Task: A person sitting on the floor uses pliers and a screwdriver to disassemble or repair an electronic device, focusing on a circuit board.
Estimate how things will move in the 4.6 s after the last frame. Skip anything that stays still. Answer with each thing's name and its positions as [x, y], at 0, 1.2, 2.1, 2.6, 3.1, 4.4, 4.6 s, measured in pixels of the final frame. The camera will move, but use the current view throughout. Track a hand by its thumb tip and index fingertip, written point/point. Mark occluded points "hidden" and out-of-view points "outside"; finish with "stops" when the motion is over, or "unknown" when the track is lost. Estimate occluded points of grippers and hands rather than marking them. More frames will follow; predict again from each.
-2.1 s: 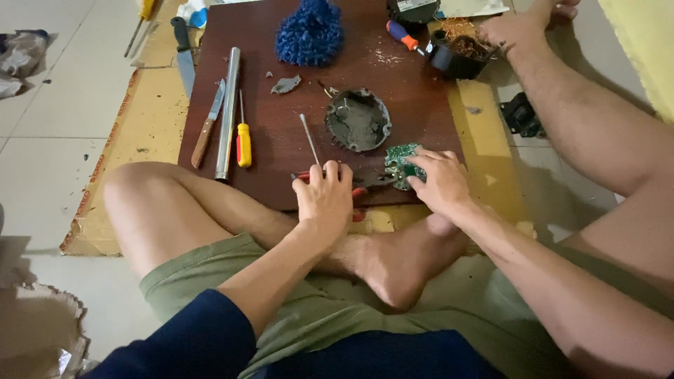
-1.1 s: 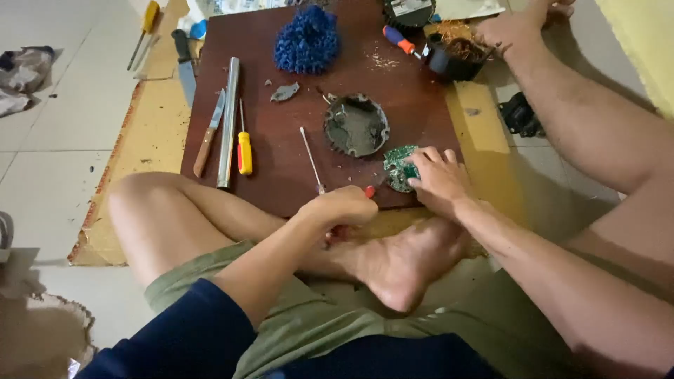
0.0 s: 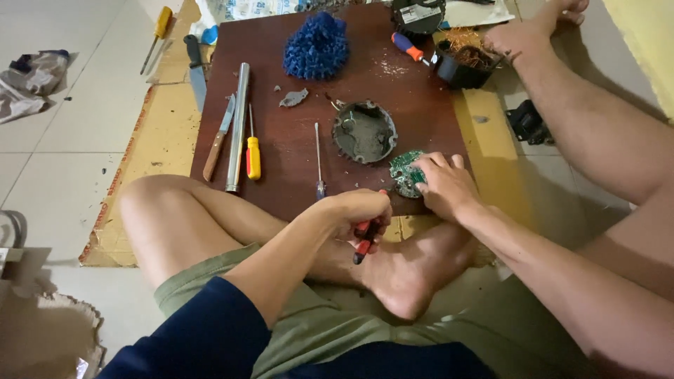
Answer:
red and black pliers: [374, 223] [374, 188] [370, 196] [382, 222] [383, 220] [348, 216] [349, 214]
left hand: [387, 222]/[387, 222] [369, 207]/[368, 181] [368, 205]/[365, 184] [400, 218]/[397, 220] [400, 217]/[391, 223] [361, 204]/[366, 211] [359, 201]/[361, 211]
right hand: [421, 188]/[417, 169] [421, 183]/[426, 185] [429, 183]/[424, 179] [423, 185]/[418, 183] [425, 178]/[419, 166] [404, 184]/[414, 158] [400, 199]/[399, 184]

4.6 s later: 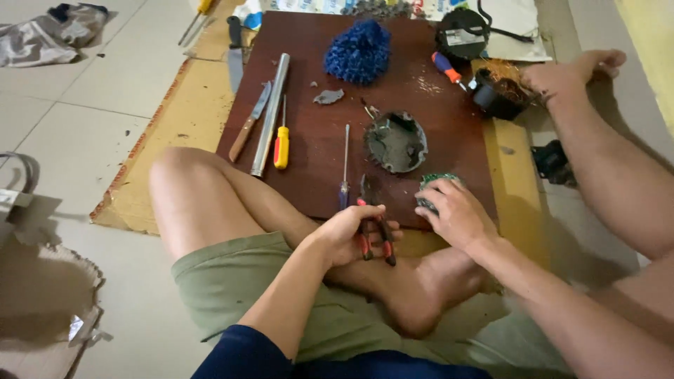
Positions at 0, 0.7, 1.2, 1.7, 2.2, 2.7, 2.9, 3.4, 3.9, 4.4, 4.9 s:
right hand: [420, 213]/[421, 198] [429, 210]/[429, 205] [438, 203]/[436, 197] [435, 205]/[435, 201] stops

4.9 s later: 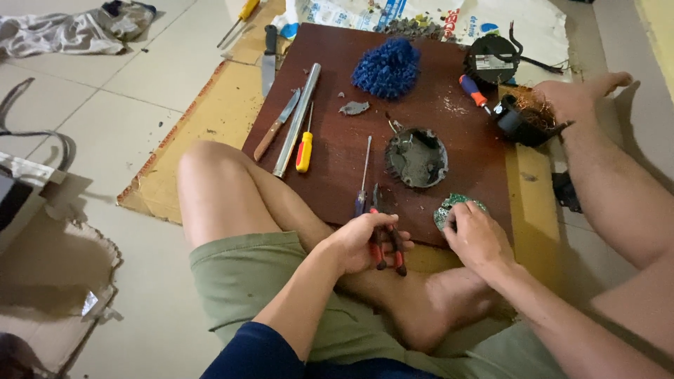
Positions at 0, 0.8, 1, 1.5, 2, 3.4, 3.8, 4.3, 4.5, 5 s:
red and black pliers: [383, 230] [370, 207] [350, 162] [326, 156] stops
round green circuit board: [459, 215] [455, 211] [453, 210] [449, 217] stops
left hand: [395, 214]/[388, 225] [396, 211]/[387, 214] [365, 185]/[349, 174] [335, 169]/[320, 159] [366, 206]/[349, 194] [356, 201]/[347, 193] [356, 197]/[345, 191] [357, 197]/[345, 193] [358, 201]/[345, 193] [359, 203]/[345, 193]
right hand: [447, 226]/[452, 223] [443, 226]/[455, 199] [441, 227]/[453, 207] [444, 227]/[453, 210] [441, 233]/[452, 230] [450, 223]/[454, 221] [446, 224]/[453, 212] [440, 232]/[445, 221] [439, 233]/[444, 222] [433, 236]/[443, 221]

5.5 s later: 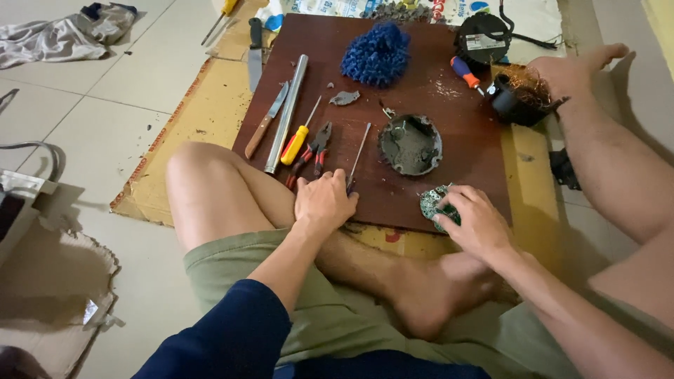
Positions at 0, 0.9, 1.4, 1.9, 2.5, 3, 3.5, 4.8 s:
red and black pliers: [314, 153] [314, 153] [318, 152] [329, 159] [365, 178] [387, 202] [400, 204] [389, 202]
long screwdriver with dark purple handle: [353, 168] [293, 125] [296, 117] stops
left hand: [354, 197]/[340, 189] [298, 136]/[273, 131] [328, 172]/[305, 155] [334, 181]/[310, 167] [361, 197]/[351, 185] [369, 209]/[380, 190] [391, 207]/[399, 189] [377, 204]/[377, 189]
right hand: [438, 221]/[442, 212] [436, 222]/[445, 220] [436, 222]/[447, 219] [444, 209]/[450, 198] [446, 209]/[447, 206] [452, 208]/[453, 196] [453, 208]/[447, 195] [443, 208]/[444, 196]

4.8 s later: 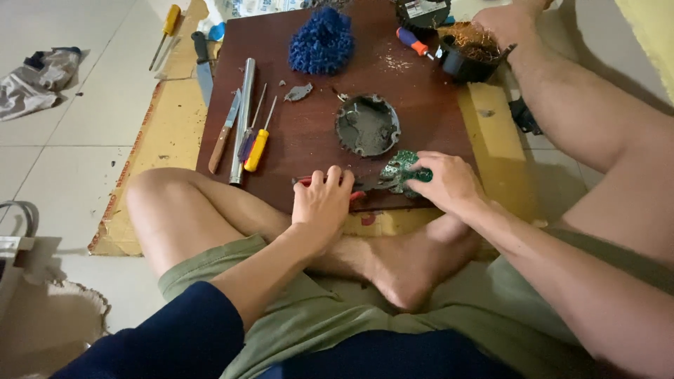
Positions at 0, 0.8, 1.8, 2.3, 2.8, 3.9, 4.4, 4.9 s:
red and black pliers: [355, 187] [364, 194] [350, 189] [354, 192] [362, 178] [343, 195] stops
round green circuit board: [405, 173] [409, 174] [404, 170] [403, 172] [406, 173] [394, 173] [392, 175] [389, 169]
left hand: [345, 192]/[343, 177] [364, 198]/[356, 180] [339, 198]/[338, 191] [340, 203]/[346, 182] [348, 185]/[355, 170] [330, 212]/[334, 196] stops
right hand: [411, 182]/[411, 170] [422, 199]/[410, 170] [411, 196]/[404, 177] [415, 196]/[405, 181] [420, 196]/[412, 168] [407, 198]/[403, 185] [397, 190]/[400, 186] [393, 181]/[400, 181]

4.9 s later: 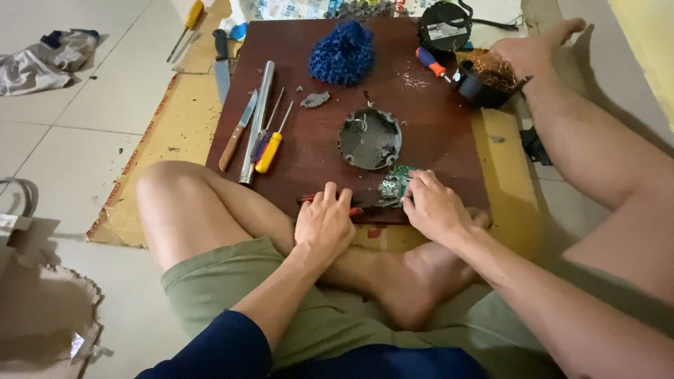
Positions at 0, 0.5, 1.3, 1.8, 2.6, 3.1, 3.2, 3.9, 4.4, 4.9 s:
red and black pliers: [353, 204] [354, 205] [364, 197] [373, 220] [368, 238] [379, 239] [373, 231] [353, 226] [324, 199] [295, 160]
round green circuit board: [401, 186] [407, 191] [409, 192] stops
left hand: [340, 221]/[346, 203] [342, 222]/[346, 204] [360, 203]/[364, 188] [375, 230]/[366, 223] [388, 247]/[382, 249] [396, 247]/[394, 255] [392, 237]/[389, 244] [370, 222]/[374, 230] [341, 196]/[325, 197] [299, 158]/[283, 143]
right hand: [405, 199]/[411, 199] [411, 198]/[413, 194] [424, 214]/[420, 184] [420, 207]/[420, 181] [418, 207]/[424, 180] [424, 199]/[424, 195] [434, 188]/[434, 186] [421, 187]/[424, 175] [412, 210]/[423, 195] [414, 214]/[419, 197]

